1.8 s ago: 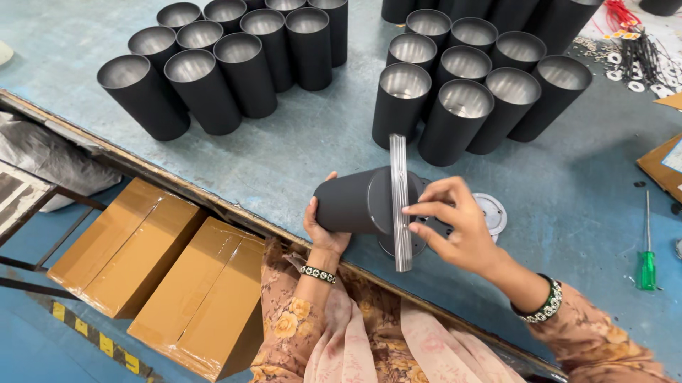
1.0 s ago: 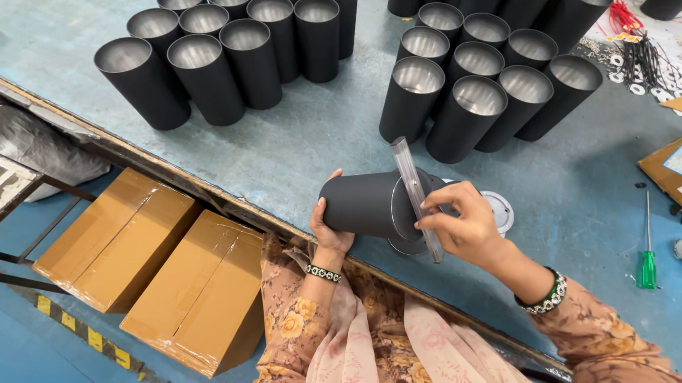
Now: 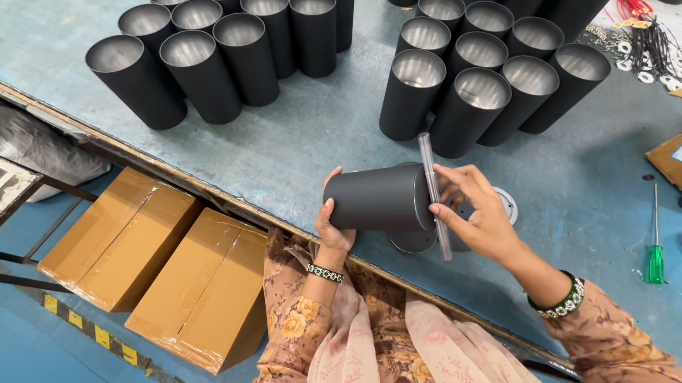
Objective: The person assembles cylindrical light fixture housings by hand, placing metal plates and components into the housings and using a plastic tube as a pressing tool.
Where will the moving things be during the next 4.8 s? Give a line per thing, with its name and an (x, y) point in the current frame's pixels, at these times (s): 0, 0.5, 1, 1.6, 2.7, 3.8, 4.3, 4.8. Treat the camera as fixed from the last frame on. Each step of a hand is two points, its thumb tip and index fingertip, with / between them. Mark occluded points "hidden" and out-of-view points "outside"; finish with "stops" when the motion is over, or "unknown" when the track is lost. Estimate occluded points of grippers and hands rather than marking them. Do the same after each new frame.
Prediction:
clear plastic pin tool: (435, 197) (454, 194) (498, 185) (524, 187) (603, 232) (614, 239) (557, 223) (538, 216)
black cylindrical housing: (373, 199) (389, 197) (399, 202) (395, 204) (506, 151) (572, 108) (573, 100) (573, 100)
round metal end plate: (424, 198) (444, 195) (466, 188) (479, 189) (500, 203) stops
left hand: (330, 200)/(340, 167) (352, 202)/(348, 169) (370, 207)/(357, 171) (367, 206)/(355, 171) (499, 167)/(494, 106) (630, 108)/(641, 57) (461, 131)/(468, 109) (314, 90)/(304, 64)
right hand: (433, 209)/(434, 168) (458, 206)/(455, 200) (495, 201)/(496, 191) (517, 196)/(520, 193) (580, 224)/(590, 222) (592, 230)/(605, 229) (547, 219)/(553, 210) (535, 224)/(545, 203)

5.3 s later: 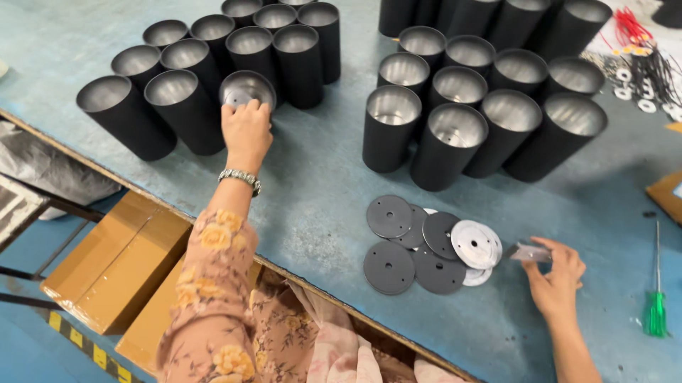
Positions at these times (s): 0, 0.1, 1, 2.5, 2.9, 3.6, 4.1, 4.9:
clear plastic pin tool: (531, 253) (530, 254) (563, 258) (417, 227) (423, 225) (418, 226) (427, 244) (397, 244)
black cylindrical housing: (249, 104) (257, 124) (327, 195) (362, 235) (363, 233) (363, 233) (371, 240) (354, 231)
round metal end plate: hidden hidden hidden (412, 238) (415, 237) (416, 235) (432, 243) (401, 229)
left hand: (269, 123)/(264, 116) (276, 137)/(271, 124) (305, 207)/(290, 159) (320, 241)/(328, 201) (322, 240)/(329, 200) (322, 242)/(327, 201) (332, 251)/(330, 205) (305, 234)/(320, 202)
right hand: (524, 262)/(535, 242) (523, 262)/(534, 244) (554, 263)/(542, 269) (413, 248)/(418, 218) (419, 246)/(424, 219) (411, 246)/(423, 218) (424, 236)/(427, 211) (388, 265)/(418, 216)

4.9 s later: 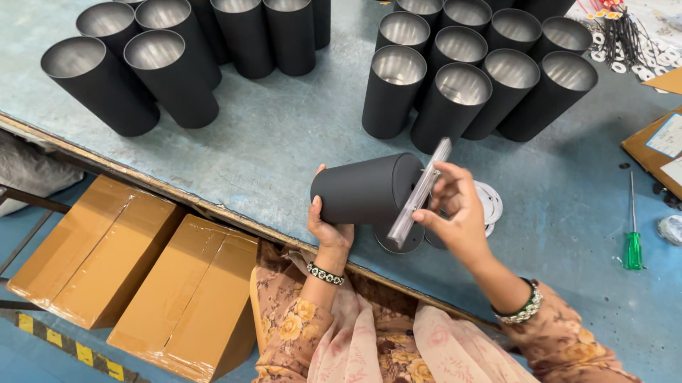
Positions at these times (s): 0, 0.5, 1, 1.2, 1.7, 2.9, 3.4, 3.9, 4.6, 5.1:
clear plastic pin tool: (420, 193) (437, 200) (441, 203) (442, 201) (447, 192) (618, 226) (617, 236) (568, 203) (593, 187) (588, 189)
black cylindrical housing: (362, 191) (375, 199) (374, 201) (374, 201) (377, 197) (489, 155) (529, 132) (529, 120) stops
black cylindrical housing: (244, 35) (244, 35) (244, 35) (244, 35) (244, 35) (244, 35) (244, 35) (244, 35) (233, 18) (277, 83)
round metal end plate: (408, 186) (429, 200) (428, 202) (429, 203) (432, 194) (456, 189) stops
left hand: (316, 196)/(324, 165) (335, 206)/(331, 168) (333, 204)/(332, 168) (334, 204)/(332, 168) (340, 204)/(331, 169) (503, 171)/(508, 111) (576, 133)/(604, 94) (496, 104)/(517, 59) (263, 45)/outside (294, 86)/(283, 71)
right hand: (414, 213)/(438, 163) (441, 205)/(434, 172) (451, 205)/(448, 172) (439, 210)/(437, 177) (452, 205)/(443, 202) (607, 208)/(603, 207) (604, 218)/(604, 212) (555, 196)/(555, 194) (573, 192)/(561, 197) (569, 191)/(559, 196)

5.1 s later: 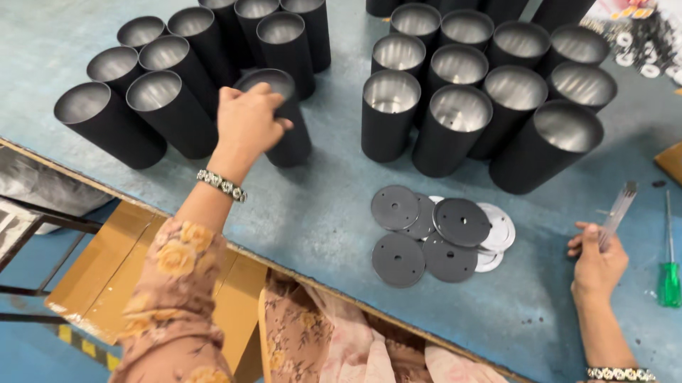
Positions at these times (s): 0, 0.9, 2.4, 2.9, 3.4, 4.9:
clear plastic pin tool: (612, 223) (624, 224) (436, 233) (411, 244) (392, 257) (409, 242)
black cylindrical housing: (276, 117) (328, 186) (372, 229) (372, 229) (369, 232) (360, 235)
round metal end plate: hidden hidden (413, 234) (410, 238) (404, 245) (409, 244)
left hand: (289, 124)/(278, 110) (334, 200)/(320, 140) (316, 220)/(347, 199) (315, 221)/(346, 200) (314, 223)/(345, 201) (309, 249)/(323, 206)
right hand: (590, 225)/(579, 229) (615, 233)/(607, 222) (434, 255)/(435, 227) (411, 259)/(411, 232) (400, 269)/(388, 249) (417, 272)/(412, 228)

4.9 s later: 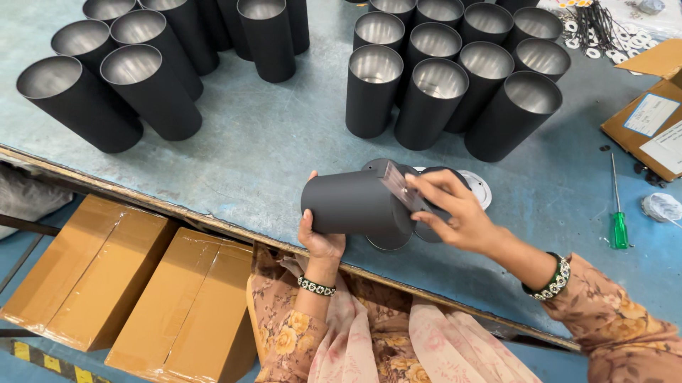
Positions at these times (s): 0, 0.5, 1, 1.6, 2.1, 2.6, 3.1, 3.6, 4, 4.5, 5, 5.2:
clear plastic pin tool: (406, 190) (398, 185) (392, 204) (425, 203) (423, 200) (423, 195) (425, 197) (463, 168) (539, 181) (557, 184) (565, 186) (564, 187)
black cylindrical housing: (352, 203) (349, 201) (345, 202) (364, 203) (363, 205) (361, 203) (364, 199) (358, 195) (332, 180) (482, 113) (489, 113) (482, 118)
round metal end plate: (403, 200) (397, 198) (382, 199) (417, 202) (415, 204) (413, 202) (417, 198) (397, 207) (382, 214) stops
left hand: (307, 212)/(315, 174) (305, 208)/(313, 171) (299, 203)/(320, 174) (321, 216)/(316, 174) (320, 213)/(318, 174) (317, 214)/(316, 174) (320, 211)/(317, 173) (310, 210)/(309, 175) (287, 203)/(297, 175) (501, 138)/(517, 62) (515, 111)/(517, 61) (509, 117)/(512, 67)
right hand: (415, 219)/(409, 176) (398, 199)/(400, 170) (401, 217)/(380, 215) (425, 204)/(421, 187) (434, 212)/(426, 214) (422, 208)/(418, 169) (426, 212)/(428, 212) (466, 185)/(459, 181) (529, 182)/(545, 181) (537, 180)/(567, 179) (544, 182)/(575, 181) (543, 183)/(573, 182)

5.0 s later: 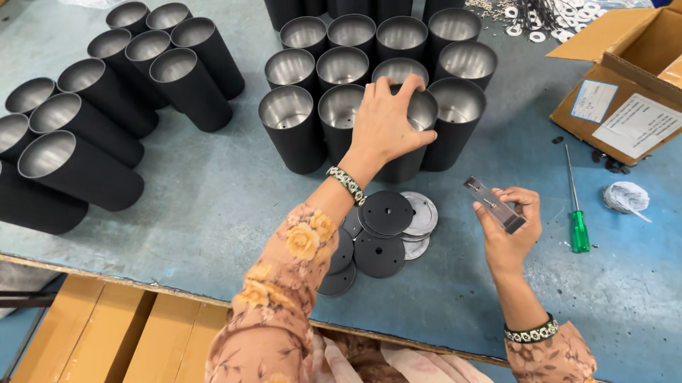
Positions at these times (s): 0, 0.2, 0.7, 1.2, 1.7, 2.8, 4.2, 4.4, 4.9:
clear plastic pin tool: (494, 205) (494, 206) (473, 202) (468, 197) (462, 191) (358, 246) (320, 220) (321, 212) (318, 213)
black cylindrical housing: (407, 138) (404, 143) (378, 148) stops
black cylindrical housing: (81, 171) (81, 171) (81, 171) (81, 171) (57, 169) (279, 242) stops
left hand: (429, 136)/(419, 87) (427, 140)/(418, 92) (367, 161)/(344, 116) (69, 129)/outside (90, 146)/(10, 121) (224, 260)/(237, 215) (229, 256)/(239, 215) stops
right hand: (475, 203)/(503, 200) (474, 204)/(502, 201) (456, 204)/(480, 199) (469, 210)/(470, 201) (464, 203)/(470, 197) (354, 247)/(352, 222) (320, 242)/(325, 211) stops

